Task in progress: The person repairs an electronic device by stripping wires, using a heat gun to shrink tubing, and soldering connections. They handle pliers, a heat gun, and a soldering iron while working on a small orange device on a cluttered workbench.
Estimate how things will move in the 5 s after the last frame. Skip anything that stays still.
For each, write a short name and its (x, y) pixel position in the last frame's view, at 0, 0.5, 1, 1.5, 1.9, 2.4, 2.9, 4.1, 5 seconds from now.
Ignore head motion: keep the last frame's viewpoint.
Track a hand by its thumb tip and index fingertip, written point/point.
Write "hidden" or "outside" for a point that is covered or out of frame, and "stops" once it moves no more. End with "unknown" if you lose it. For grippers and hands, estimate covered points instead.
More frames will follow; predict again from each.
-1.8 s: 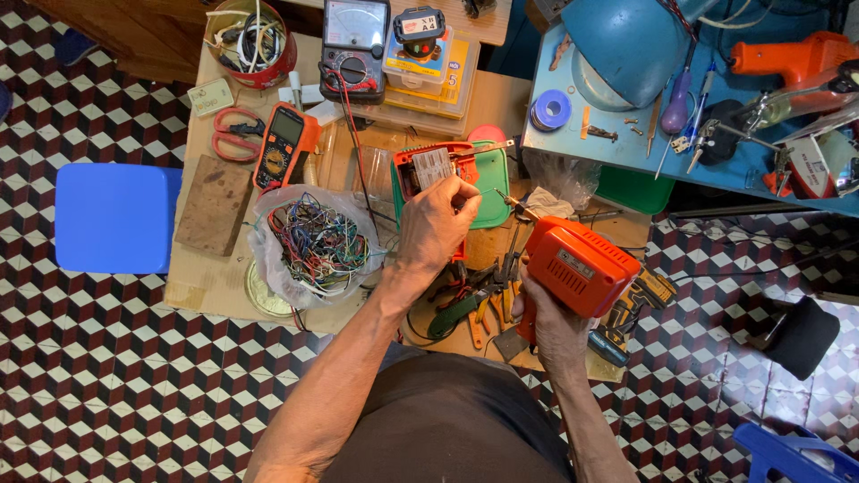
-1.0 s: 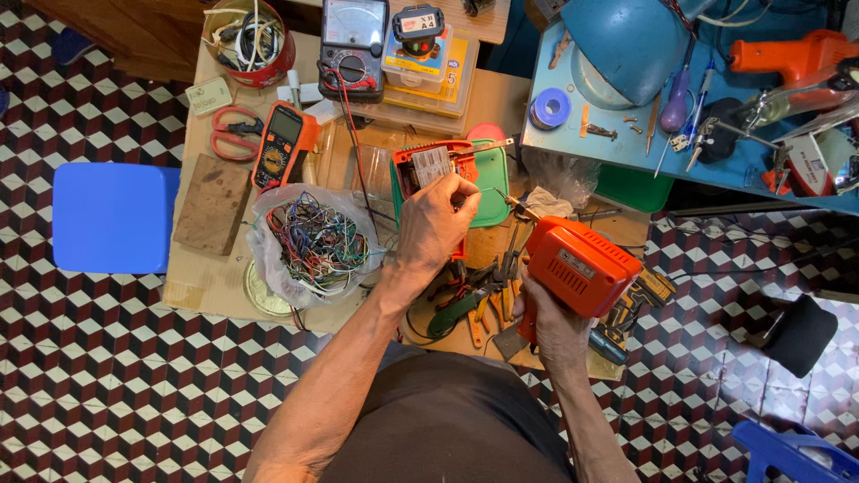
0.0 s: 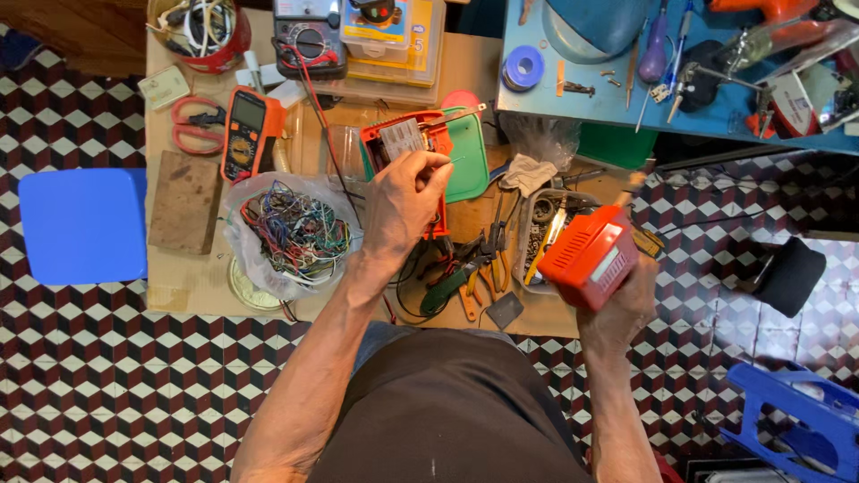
orange soldering gun: (591, 260) (589, 247) (571, 229) (560, 227) (564, 223) (582, 218) (609, 221) (635, 243) (583, 203)
short thin wire: (458, 161) (469, 168) (460, 172) (444, 175) (444, 176) (463, 174) (475, 173) (490, 170) (484, 176)
left hand: (449, 170)/(443, 164) (457, 175)/(455, 168) (450, 179)/(445, 167) (437, 183)/(430, 177) (435, 183)/(429, 178) (449, 180)/(445, 169) (461, 181)/(461, 169) (479, 178)/(476, 167) (475, 184)/(479, 152)
right hand: (583, 263)/(606, 254) (573, 278)/(600, 264) (564, 277)/(593, 266) (566, 277)/(586, 264) (566, 275)/(587, 258) (568, 262)/(584, 243) (579, 266)/(608, 246) (582, 282)/(605, 262) (533, 214)/(518, 221)

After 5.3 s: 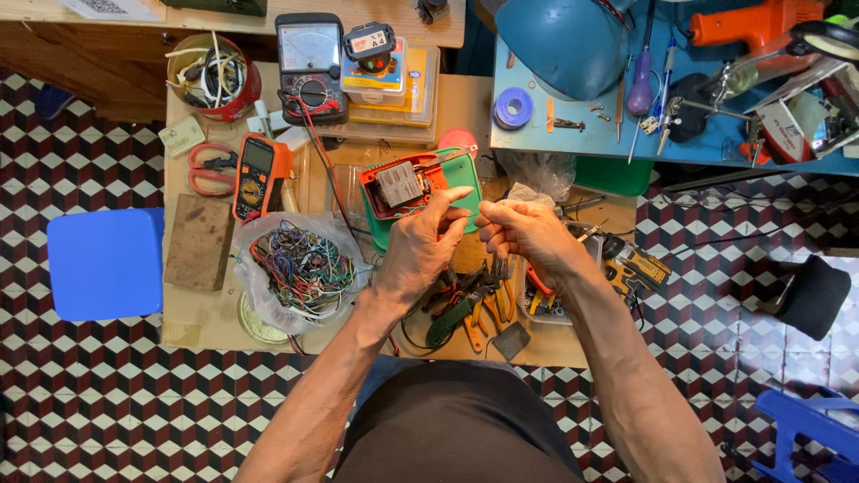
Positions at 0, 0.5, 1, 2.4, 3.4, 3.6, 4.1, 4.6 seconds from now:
left hand: (464, 221)/(465, 188) (470, 220)/(466, 211) (470, 215)/(470, 205) (473, 221)/(472, 212) stops
right hand: (489, 206)/(485, 225) (483, 220)/(493, 213) (495, 214)/(489, 208) (487, 223)/(492, 205) (493, 222)/(489, 211) (497, 220)/(489, 210) (498, 214)/(495, 222) (495, 221)/(491, 209)

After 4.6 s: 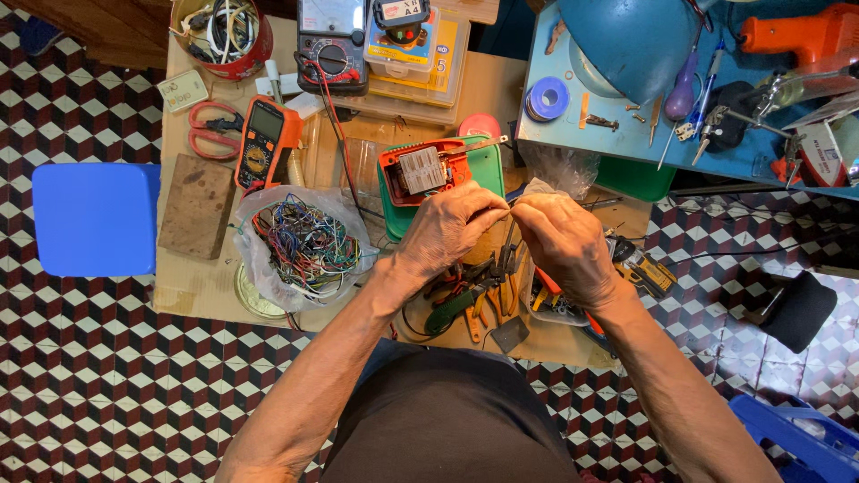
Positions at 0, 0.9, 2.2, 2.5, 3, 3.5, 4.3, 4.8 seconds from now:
orange soldering gun: (548, 282) (548, 282) (578, 274) (618, 299) (577, 294) stops
left hand: (502, 215)/(502, 206) (498, 210)/(500, 201) (503, 216)/(504, 204) (497, 212)/(498, 200) (491, 208)/(484, 203) stops
right hand: (520, 217)/(518, 205) (522, 210)/(507, 213) (583, 302)/(607, 272) (604, 316)/(634, 292) (528, 308)/(533, 298) (527, 303)/(529, 298) stops

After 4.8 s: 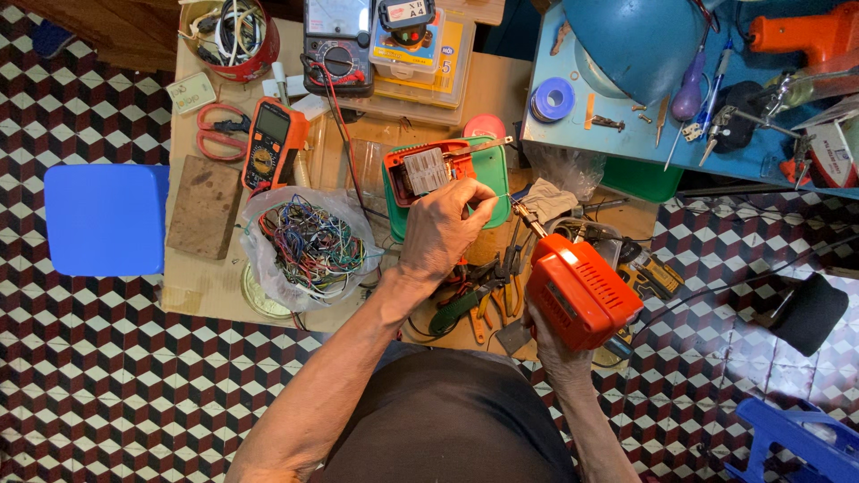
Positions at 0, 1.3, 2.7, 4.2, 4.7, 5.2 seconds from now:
orange soldering gun: (581, 290) (581, 293) outside (590, 274) stops
left hand: (493, 200)/(487, 198) (494, 205)/(489, 202) (489, 204)/(490, 189) (478, 195)/(470, 190) stops
right hand: (528, 303)/(531, 300) (527, 305)/(529, 299) outside (535, 287)/(534, 292) stops

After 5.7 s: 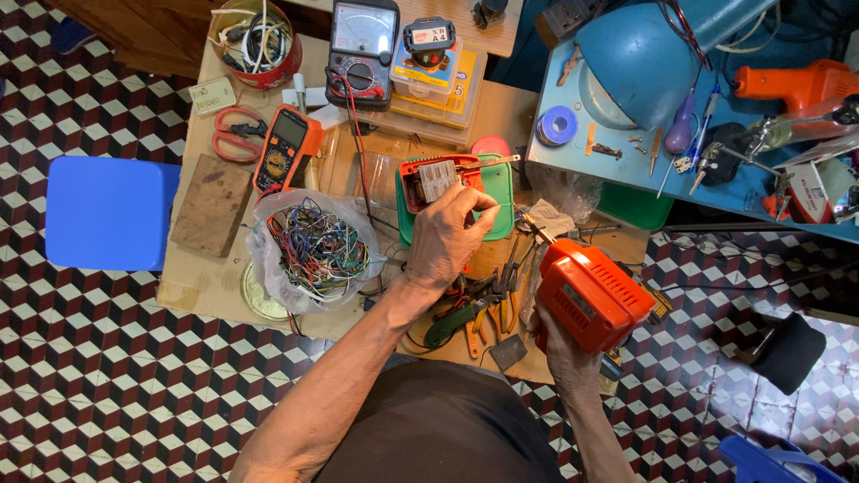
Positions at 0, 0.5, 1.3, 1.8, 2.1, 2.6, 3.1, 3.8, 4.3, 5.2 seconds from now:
orange soldering gun: (592, 294) (596, 294) (595, 292) (597, 295) (607, 299) (610, 321) (567, 316) outside outside outside
short thin wire: (506, 204) (506, 203) (506, 203) (506, 203) (506, 204) (514, 206) (527, 205) (531, 209) (533, 211) hidden
left hand: (496, 210)/(487, 208) (495, 211)/(486, 208) (495, 209)/(486, 206) (496, 210)/(487, 207) (495, 210)/(489, 206) (499, 213)/(492, 206) (509, 213)/(504, 201) (570, 230)/(567, 178) (652, 300)/(654, 258) (612, 284)/(611, 266)
right hand: (539, 306)/(541, 301) (544, 305)/(546, 299) (541, 306)/(544, 300) (543, 304)/(544, 297) (550, 307)/(549, 301) (611, 322)/(649, 324) (570, 334)/(599, 318) outside outside (788, 278)/(788, 267)

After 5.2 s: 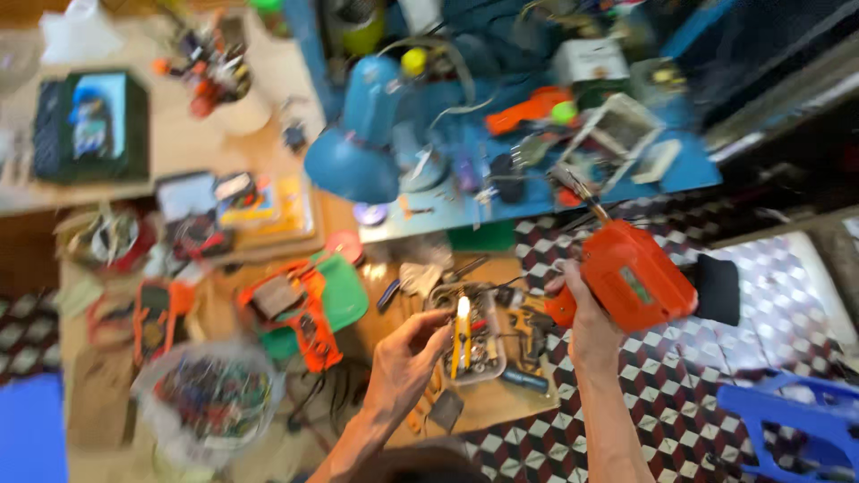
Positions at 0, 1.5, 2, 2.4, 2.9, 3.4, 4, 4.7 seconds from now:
orange soldering gun: (634, 275) (485, 346) stops
left hand: (447, 333)/(448, 316) (353, 295)/(350, 293) stops
right hand: (572, 270)/(575, 259) (446, 368)/(454, 357) (441, 367)/(450, 363) (438, 363)/(446, 361) (442, 365)/(451, 361) stops

